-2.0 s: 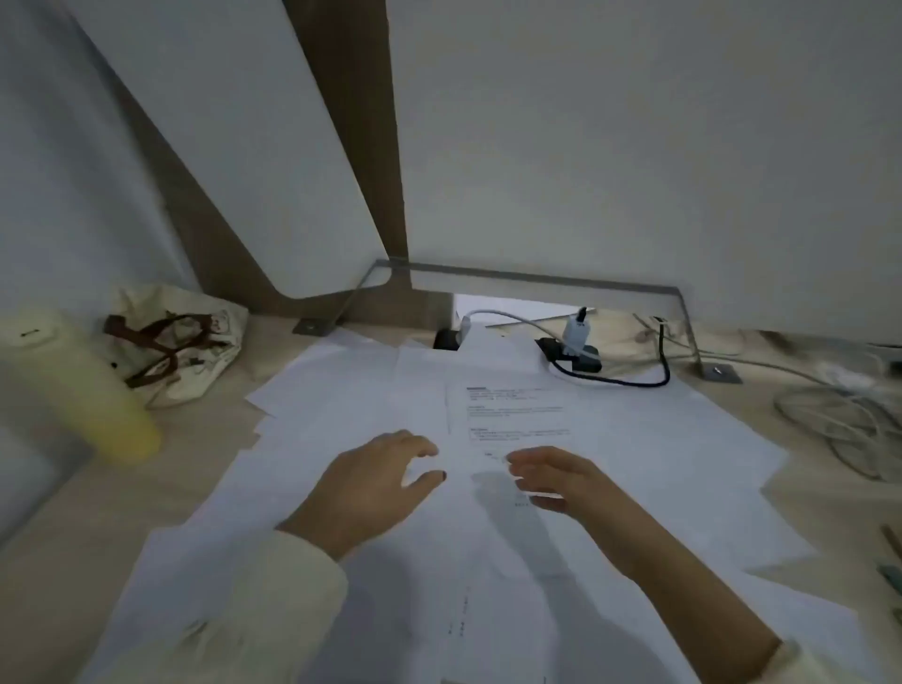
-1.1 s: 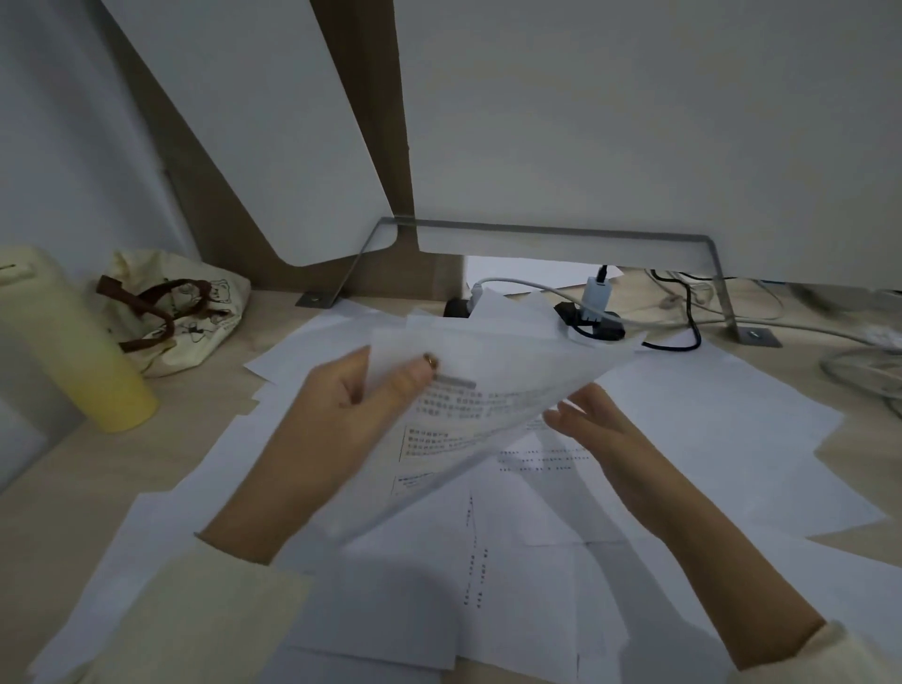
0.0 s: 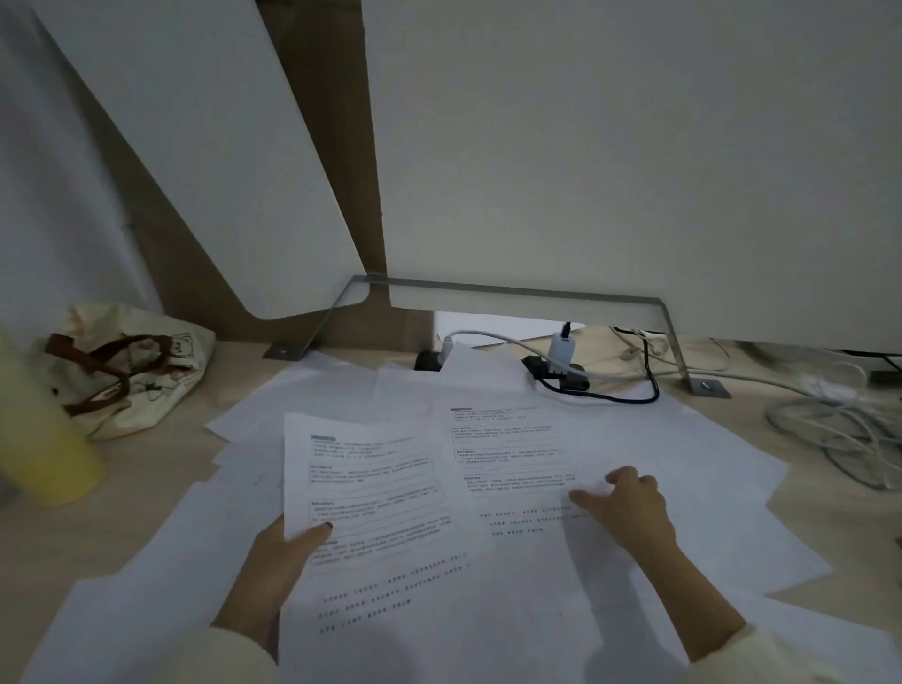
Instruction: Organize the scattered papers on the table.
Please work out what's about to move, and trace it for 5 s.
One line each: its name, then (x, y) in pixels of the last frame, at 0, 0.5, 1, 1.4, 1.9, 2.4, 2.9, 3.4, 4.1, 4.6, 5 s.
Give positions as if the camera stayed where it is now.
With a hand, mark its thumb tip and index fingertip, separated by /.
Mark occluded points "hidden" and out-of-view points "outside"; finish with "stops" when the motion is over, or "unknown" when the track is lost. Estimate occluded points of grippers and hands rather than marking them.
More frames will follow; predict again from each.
stack of printed papers: (388, 557) (390, 557) (350, 573) (409, 591) (427, 553) (427, 565) (435, 569) (426, 675) (422, 661) (423, 627) (424, 603)
sheet with boxed text: (521, 479) (542, 492) (491, 432) (412, 564) (420, 543) (418, 555) (426, 552) hidden hidden hidden hidden
sheet with boxed text: (719, 529) (719, 529) (719, 529) (719, 529) (699, 531) (620, 492) (611, 402) (493, 535) (557, 445) (435, 580) (442, 584)
sheet with dense text: hidden hidden hidden (673, 460) (673, 460) (673, 456) (562, 254) (501, 502) (471, 546) (565, 532) (561, 530)
left hand: (334, 529)/(332, 505) (328, 528)/(330, 511) (330, 522)/(334, 510) (324, 501)/(352, 503) (366, 523)/(367, 500) (368, 537)/(366, 519) (377, 528)/(370, 511) (353, 529)/(371, 533) (349, 556)/(352, 533) unknown
right hand: (569, 493)/(609, 481) (612, 476)/(601, 478) (586, 438)/(571, 445) (496, 525)/(495, 543) (584, 527)/(615, 495) (651, 506)/(636, 507) (694, 424)/(670, 411) (636, 507)/(615, 516) (652, 455)/(635, 419) (516, 629)/(495, 648) (583, 543)/(570, 495)

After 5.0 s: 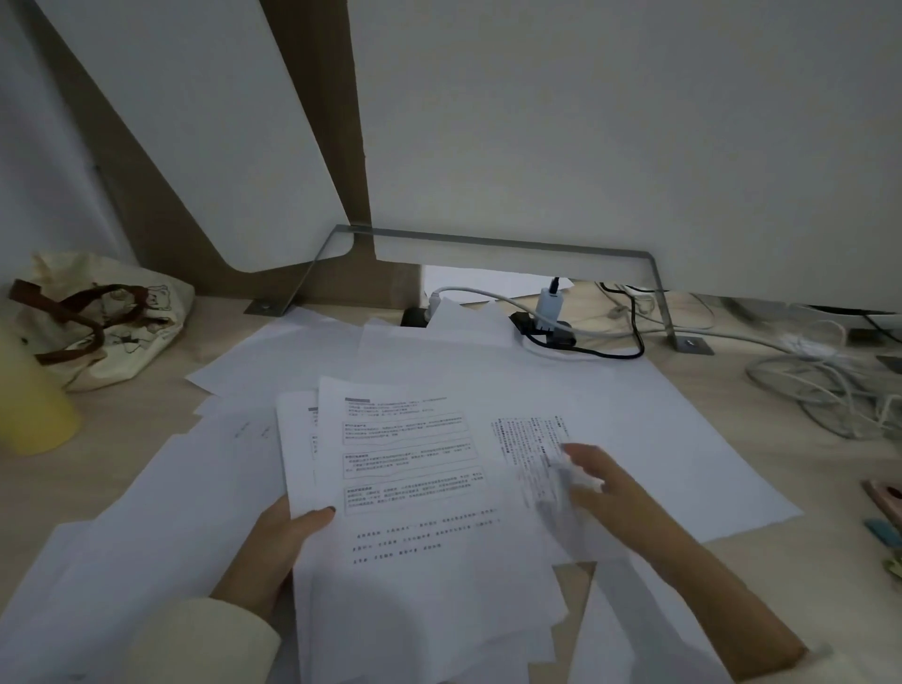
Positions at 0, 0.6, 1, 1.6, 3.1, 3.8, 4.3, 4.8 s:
stack of printed papers: (409, 543) (409, 529) (395, 509) (409, 505) (426, 568) (364, 658) (363, 649) (444, 670)
sheet with boxed text: (423, 515) (416, 510) (392, 464) (393, 412) outside outside outside outside
sheet with dense text: (543, 472) (566, 459) (541, 446) (485, 363) (394, 403) (364, 417) (374, 411) hidden
sheet with boxed text: (648, 628) (648, 628) (648, 628) (648, 628) (701, 467) (460, 566) (464, 561) (463, 523)
left hand: (338, 506)/(337, 477) (327, 500)/(331, 470) (317, 473)/(331, 447) (349, 463)/(355, 438) (345, 504)/(348, 472) (342, 501)/(345, 468) (343, 501)/(338, 467) (336, 509)/(343, 484)
right hand: (564, 485)/(552, 441) (642, 431)/(633, 420) (571, 372)/(558, 379) (525, 354)/(500, 360) (723, 331)/(739, 339) (436, 481)/(444, 464) (506, 520)/(537, 510) (526, 476)/(540, 485)

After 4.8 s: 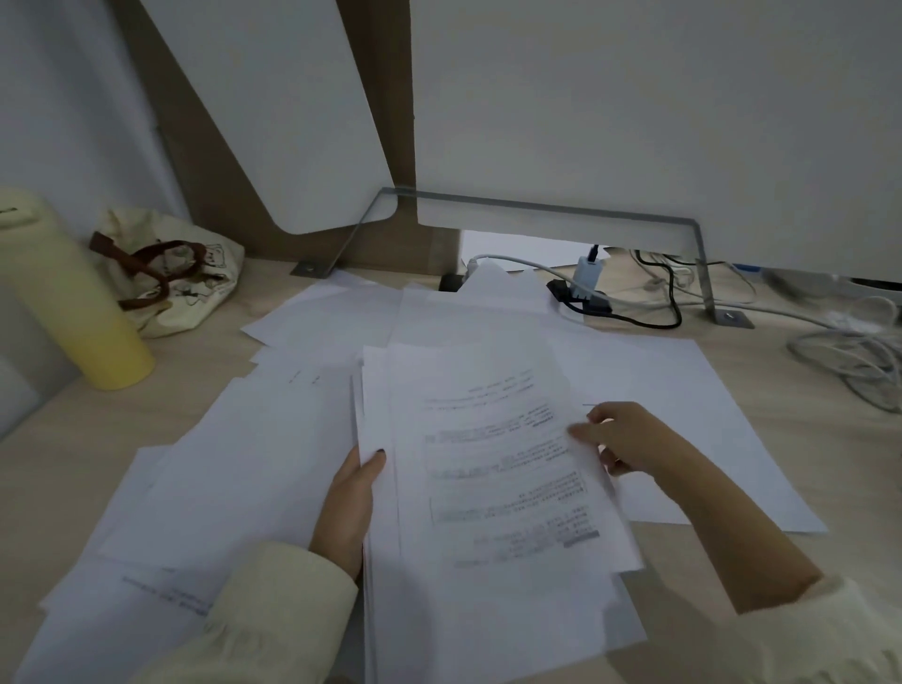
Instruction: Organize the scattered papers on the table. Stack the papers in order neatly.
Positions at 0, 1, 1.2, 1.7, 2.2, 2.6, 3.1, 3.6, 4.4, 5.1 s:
stack of printed papers: (486, 592) (504, 577) (503, 575) (486, 568) (503, 517) (482, 511) (486, 505) (493, 518) (504, 535) (393, 509)
sheet with boxed text: (493, 628) (504, 584) (503, 582) (486, 580) hidden hidden hidden hidden hidden hidden
sheet with boxed text: (500, 472) (516, 451) (520, 451) (519, 456) (500, 478) (479, 498) (482, 498) (489, 510) hidden hidden
sheets with dense text: (691, 423) (691, 423) (691, 423) (691, 423) (691, 423) (725, 423) (719, 430) (660, 378) (535, 511) (284, 619)
left hand: (388, 446)/(392, 427) (418, 461)/(412, 436) (415, 461)/(412, 434) (393, 448)/(409, 433) (420, 440)/(413, 432) (409, 462)/(402, 437) (412, 461)/(405, 438) (416, 459)/(406, 436) (431, 457)/(421, 422) (296, 482)/(289, 450)
right hand: (566, 426)/(580, 434) (549, 434)/(535, 450) (549, 406)/(561, 370) (549, 400)/(572, 394) (570, 477)/(556, 468) (605, 499)/(626, 445) (700, 431)/(689, 426) (783, 356)/(759, 348) (611, 537)/(575, 505) (491, 423)/(458, 438)

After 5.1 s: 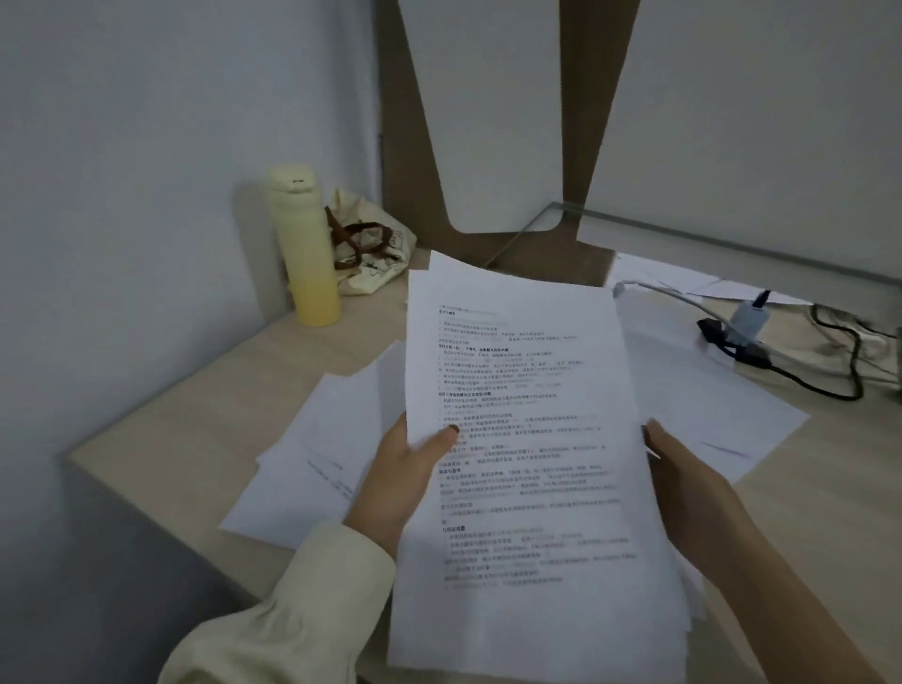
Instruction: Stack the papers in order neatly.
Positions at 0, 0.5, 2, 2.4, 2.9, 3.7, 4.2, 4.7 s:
stack of printed papers: (528, 472) (319, 474) (444, 419) (392, 438) (474, 440) (517, 493) (588, 367) (613, 389)
sheets with dense text: (528, 465) (277, 484) (446, 415) (381, 440) (486, 429) hidden hidden hidden
sheet with dense text: (374, 402) (508, 425) (727, 146) (629, 419) (674, 319) (514, 492) (567, 385) (588, 403)
left hand: (457, 424)/(457, 396) (234, 462)/(232, 433) (369, 387)/(371, 366) (312, 416)/(319, 392) (403, 403)/(406, 381) (466, 429)/(463, 401) (577, 364)/(560, 310) (590, 411)/(584, 360)
right hand: (634, 426)/(596, 432) (443, 514)/(442, 439) (843, 284)/(827, 246) (583, 457)/(581, 445) (813, 314)/(778, 323) (601, 480)/(583, 475) (781, 407)/(737, 339) (756, 445)/(727, 410)

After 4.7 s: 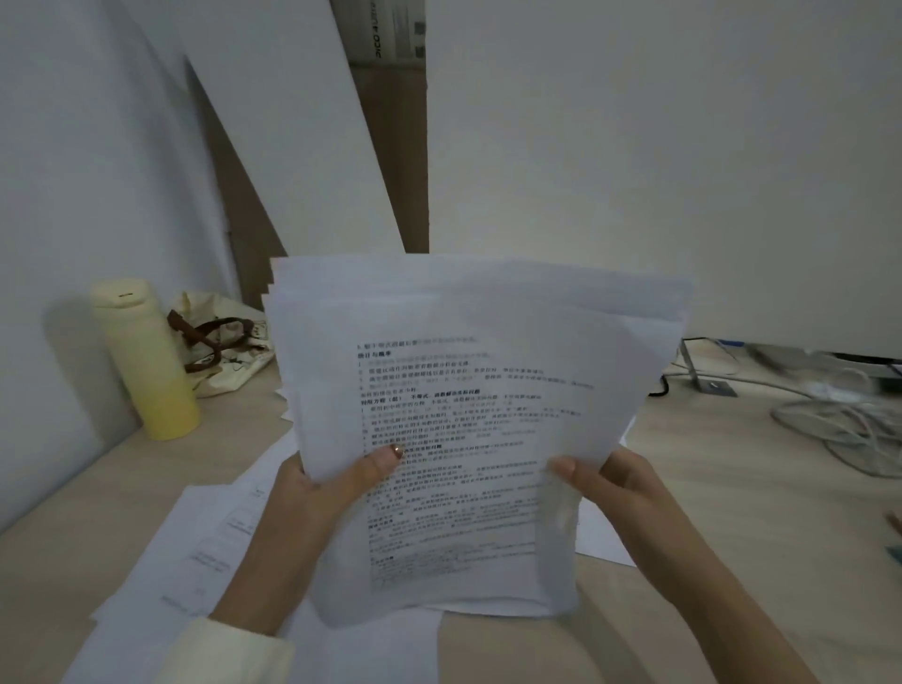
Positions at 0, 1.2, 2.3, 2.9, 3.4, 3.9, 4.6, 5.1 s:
stack of printed papers: (458, 437) (836, 636) (692, 532) stops
sheet with dense text: (458, 451) (808, 633) hidden hidden hidden hidden hidden hidden
sheet with boxed text: (603, 536) (603, 536) (511, 465) (441, 406) (436, 418) (402, 470) (387, 523) (384, 512)
sheet with dense text: hidden (413, 449) (413, 449) (413, 449) (378, 454) (311, 441) (292, 448) (283, 441)
sheet with dense text: hidden (491, 573) (491, 573) (491, 573) (491, 573) (491, 573) (488, 455) (428, 379)
left hand: (404, 471)/(395, 426) (709, 595)/(694, 547) (413, 542)/(376, 499) (431, 508)/(379, 459) (406, 515)/(366, 470) (381, 489)/(382, 466) (318, 529)/(320, 502) (331, 510)/(330, 488)
right hand: (555, 459)/(532, 436) outside (573, 521)/(555, 492) (518, 457)/(502, 431) (477, 502)/(461, 471) (374, 566)/(367, 534) (523, 505)/(519, 507) (485, 406)/(466, 385)

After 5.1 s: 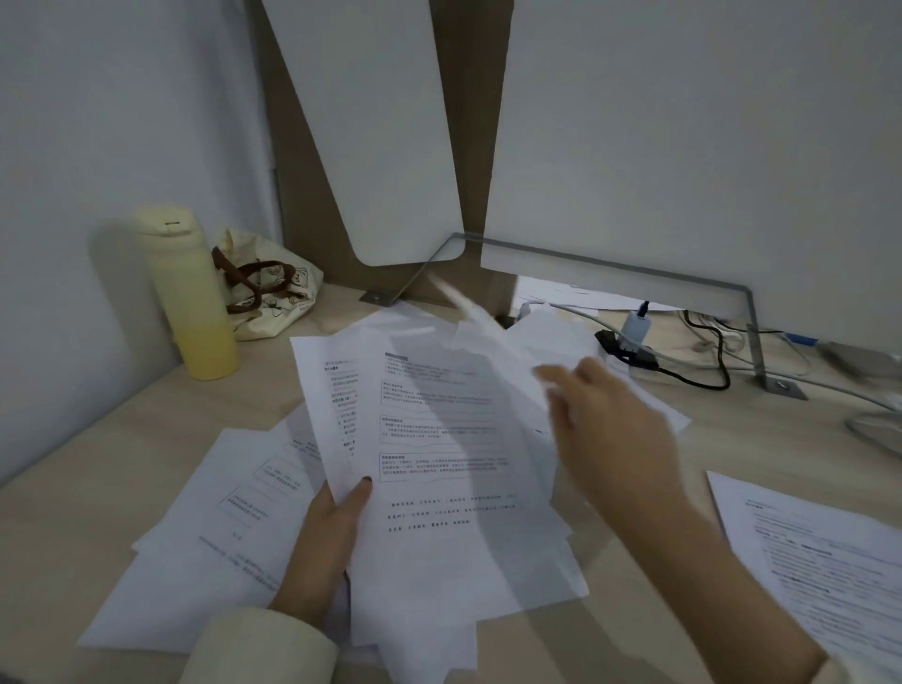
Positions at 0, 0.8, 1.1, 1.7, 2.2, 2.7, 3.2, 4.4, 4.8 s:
sheet with dense text: (331, 395) (339, 399) (357, 401) (343, 405) (337, 399) (334, 396) hidden (311, 395) (325, 385)
sheet with dense text: (493, 346) (448, 483) (446, 500) (438, 488) (439, 487) (439, 482) (420, 569) (373, 427) (366, 405)
sheets with dense text: (634, 395) (634, 395) (634, 395) (567, 391) (560, 380) (586, 336) (480, 404) (491, 460) (459, 462)
left hand: (374, 472)/(372, 448) (367, 467)/(378, 449) (386, 485)/(381, 453) (355, 480)/(349, 452) (356, 476)/(347, 448) (355, 475)/(345, 448) (362, 490)/(346, 455) (370, 480)/(351, 443) (385, 482)/(372, 448)
right hand: (558, 382)/(536, 356) (380, 466)/(390, 444) (431, 466)/(421, 455) (558, 446)/(581, 413) (587, 434)/(593, 429) (638, 368)/(632, 364) (594, 390)/(578, 375) (571, 514)/(557, 505) (529, 512)/(527, 490)

